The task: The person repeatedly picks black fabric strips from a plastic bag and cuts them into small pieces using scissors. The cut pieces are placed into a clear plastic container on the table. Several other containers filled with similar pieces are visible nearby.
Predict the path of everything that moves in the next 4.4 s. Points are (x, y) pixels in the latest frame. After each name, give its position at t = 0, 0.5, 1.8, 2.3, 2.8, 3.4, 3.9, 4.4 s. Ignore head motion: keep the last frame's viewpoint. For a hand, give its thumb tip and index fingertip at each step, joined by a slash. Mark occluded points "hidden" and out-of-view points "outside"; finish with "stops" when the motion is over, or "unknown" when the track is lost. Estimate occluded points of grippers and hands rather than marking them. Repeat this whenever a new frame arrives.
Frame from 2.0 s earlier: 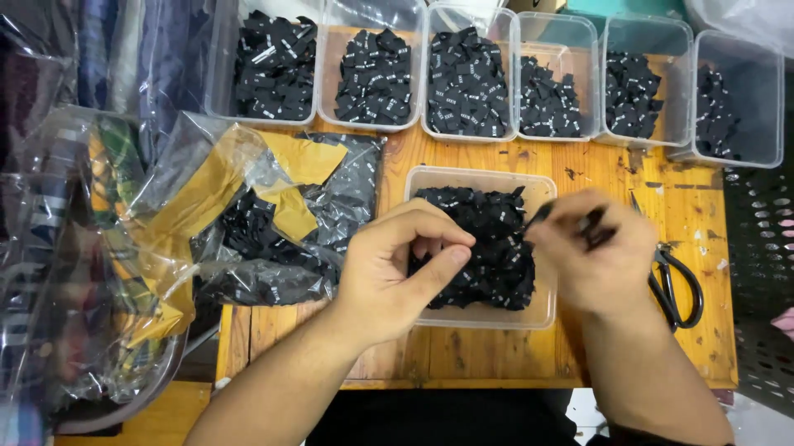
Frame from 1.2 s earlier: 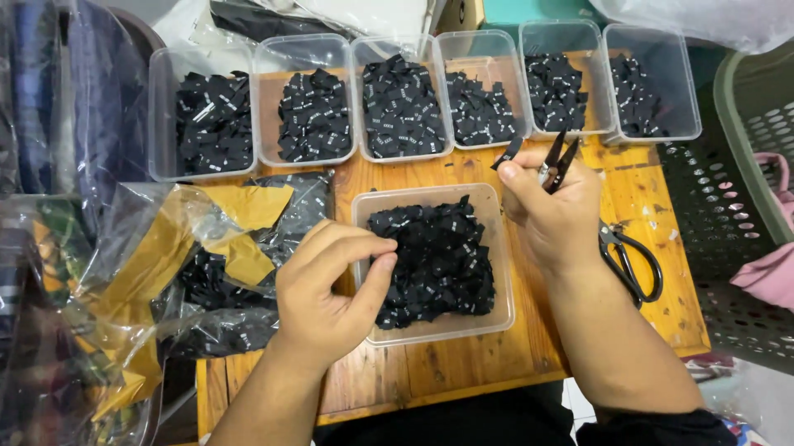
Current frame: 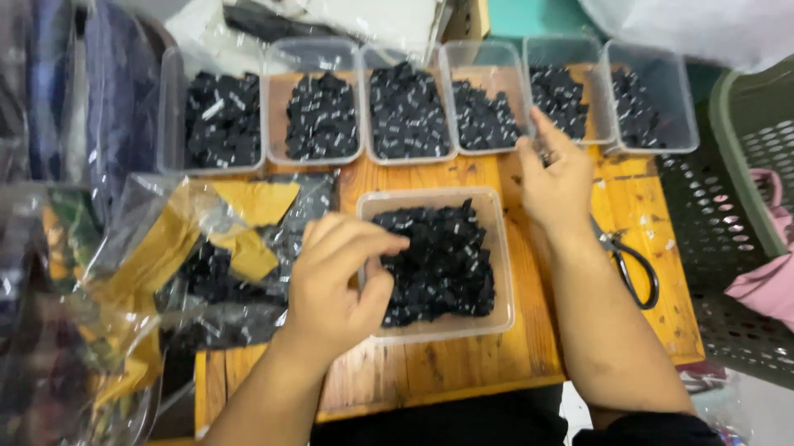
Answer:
small dark thread snips: (543, 151) (508, 218) (435, 261) (492, 244) (481, 249) (515, 244) (518, 237) (525, 236)
small black fabric label: hidden hidden hidden (443, 247) (426, 251) (454, 251) (455, 238) (453, 244)
left hand: (372, 257)/(404, 251) (365, 239)/(393, 232) (367, 235)/(389, 226) (415, 260)/(417, 248) (411, 267)/(415, 232) (451, 271)/(423, 237) (456, 263)/(431, 220) (462, 268)/(449, 233)
right hand: (523, 141)/(531, 108) (466, 212)/(465, 201) (439, 266)/(443, 250) (450, 255)/(460, 258) (437, 260)/(446, 264) (469, 258)/(455, 237) (471, 242)/(464, 219) (462, 231)/(460, 224)

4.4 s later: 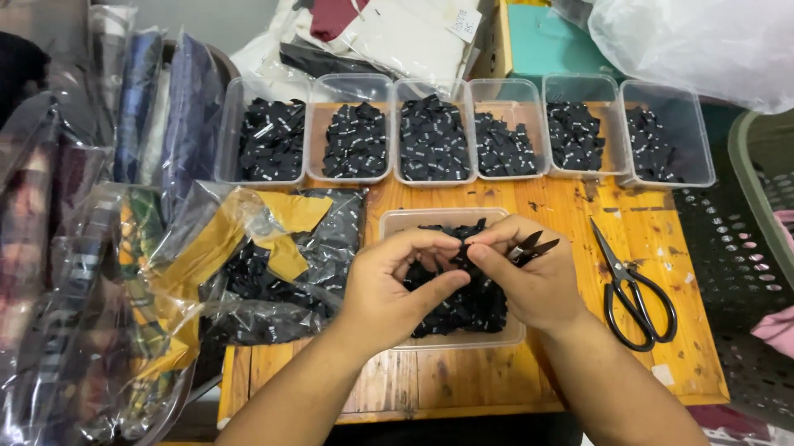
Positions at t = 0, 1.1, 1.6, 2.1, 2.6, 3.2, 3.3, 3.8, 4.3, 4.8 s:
small dark thread snips: (528, 251) (474, 248) (466, 258) (466, 260) (465, 261) (465, 262) (465, 262) (466, 262) (466, 262) (471, 257)
small black fabric label: (462, 255) (430, 234) (435, 241) (433, 242) (433, 243) (429, 243) (429, 242) stops
left hand: (468, 277)/(457, 244) (423, 236)/(426, 228) (430, 243)/(430, 235) (432, 244)/(431, 240) (430, 246)/(429, 241) (428, 244)/(428, 242) (427, 244)/(427, 242) (430, 244)/(430, 242) (431, 248)/(432, 245) (431, 242)/(434, 234)
right hand: (471, 245)/(470, 239) (475, 249)/(459, 229) (467, 263)/(460, 247) (463, 264)/(458, 250) (461, 265)/(457, 252) (456, 264)/(454, 250) (456, 264)/(456, 249) (457, 264)/(455, 248) (456, 262)/(454, 248) (465, 257)/(464, 247)

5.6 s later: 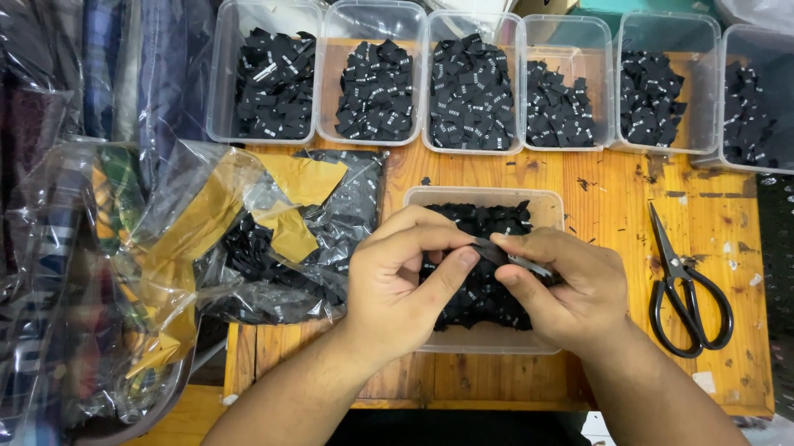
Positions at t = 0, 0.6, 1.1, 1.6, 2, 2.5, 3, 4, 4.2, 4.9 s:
small dark thread snips: (514, 259) (518, 254) (523, 240) (565, 239) (558, 251) (547, 260) (567, 255) (494, 271) stops
small black fabric label: (476, 245) (480, 244) (462, 235) (485, 243) (499, 249) (495, 267) (494, 261) (462, 255) stops
left hand: (475, 249)/(477, 240) (472, 247)/(477, 237) (448, 234)/(458, 220) (453, 243)/(481, 217) (485, 267)/(497, 221) (486, 265)/(495, 261) (483, 270)/(475, 264) (453, 255)/(448, 242) (454, 258)/(449, 248) (457, 263)/(448, 251)
right hand: (499, 259)/(497, 240) (512, 252)/(511, 238) (527, 249)/(519, 225) (513, 250)/(516, 232) (508, 264)/(515, 268) (499, 276)/(502, 270) (508, 264)/(508, 259) (494, 289)/(475, 261) (490, 287)/(478, 265) (489, 287)/(474, 268)

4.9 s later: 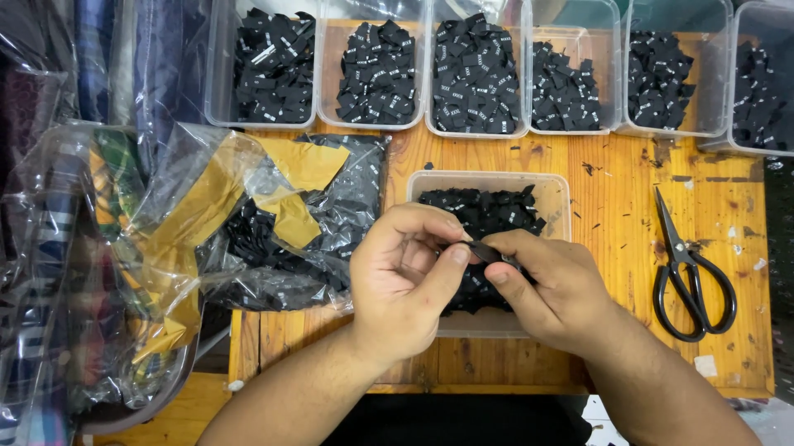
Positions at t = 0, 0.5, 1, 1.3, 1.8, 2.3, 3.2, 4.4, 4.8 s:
small dark thread snips: (499, 258) (499, 259) (545, 243) (555, 238) (623, 173) (627, 142) (539, 229) (524, 263) (553, 308)
small black fabric label: (469, 244) (469, 245) (498, 249) (502, 252) (552, 172) hidden hidden hidden hidden
left hand: (463, 247)/(454, 235) (461, 246)/(453, 237) (487, 260)/(464, 230) (497, 267)/(478, 235) (431, 217)/(434, 210) (424, 205)/(427, 200) (421, 250)/(426, 254) (479, 236)/(481, 233) (475, 244)/(483, 211)
right hand: (494, 272)/(479, 253) (492, 270)/(477, 254) (516, 256)/(506, 234) (514, 246)/(518, 258) (582, 168)/(576, 187) (602, 122)/(597, 130) (545, 219)/(510, 207) (493, 244)/(483, 230) (520, 246)/(506, 238)

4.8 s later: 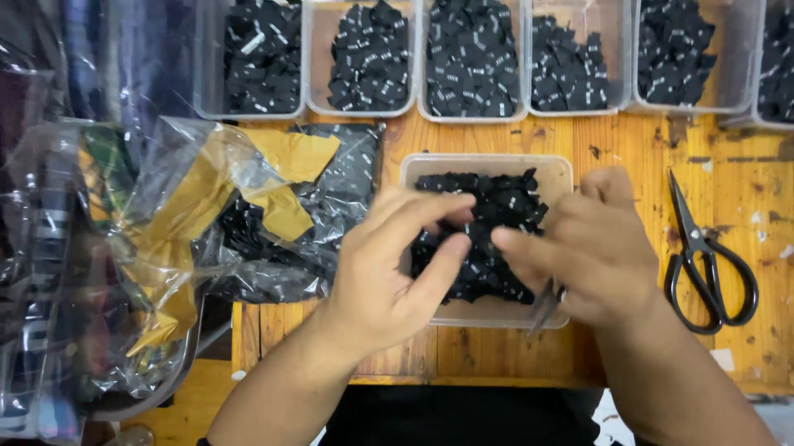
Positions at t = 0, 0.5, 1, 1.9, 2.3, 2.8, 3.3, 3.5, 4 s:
small dark thread snips: (548, 304) (541, 296) (558, 269) (558, 256) (546, 231) (492, 240) (488, 246) stops
left hand: (462, 237)/(469, 202) (467, 252)/(470, 216) (467, 259)/(472, 214) (476, 254)/(477, 221) (471, 239)/(474, 230) (453, 231)/(459, 227) (456, 234)/(459, 233) stops
right hand: (516, 237)/(498, 230) (501, 243)/(488, 225) (495, 258)/(486, 236) (498, 248)/(499, 246) (515, 246)/(502, 212) (499, 257)/(476, 247) (489, 266)/(477, 251) stops

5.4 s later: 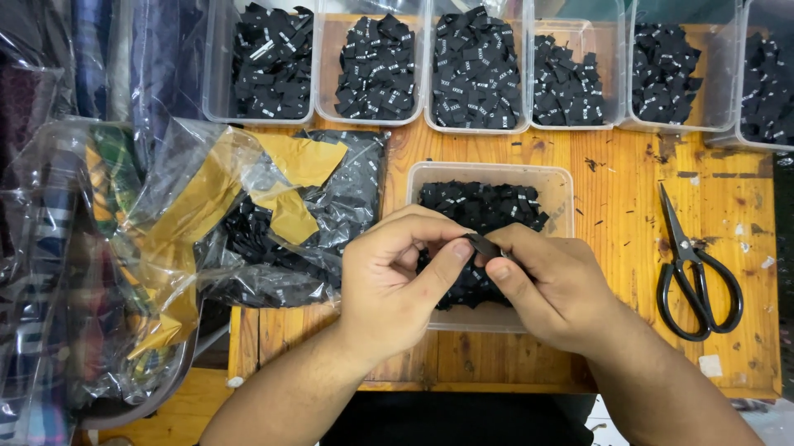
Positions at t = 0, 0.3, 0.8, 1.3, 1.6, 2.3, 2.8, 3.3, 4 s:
small dark thread snips: (491, 250) (496, 248) (493, 251) (495, 247) (495, 253) (517, 231) (528, 226) (689, 179) (639, 188)
small black fabric label: (471, 240) (475, 241) (474, 241) (475, 243) (473, 243) (469, 228) (473, 241) (373, 170) hidden
left hand: (465, 242)/(468, 239) (467, 246)/(469, 240) (467, 245)/(469, 241) (468, 246)/(469, 243) (470, 249)/(473, 245) (459, 243)/(460, 211) (452, 238)/(476, 232) (372, 173)/(372, 161) (308, 134)/(270, 66)
right hand: (495, 266)/(481, 261) (503, 261)/(487, 259) (497, 269)/(482, 262) (506, 261)/(485, 260) (499, 266)/(479, 260) (527, 243)/(496, 249) (538, 240)/(503, 238) (725, 186)/(642, 174) (658, 191)/(595, 185)

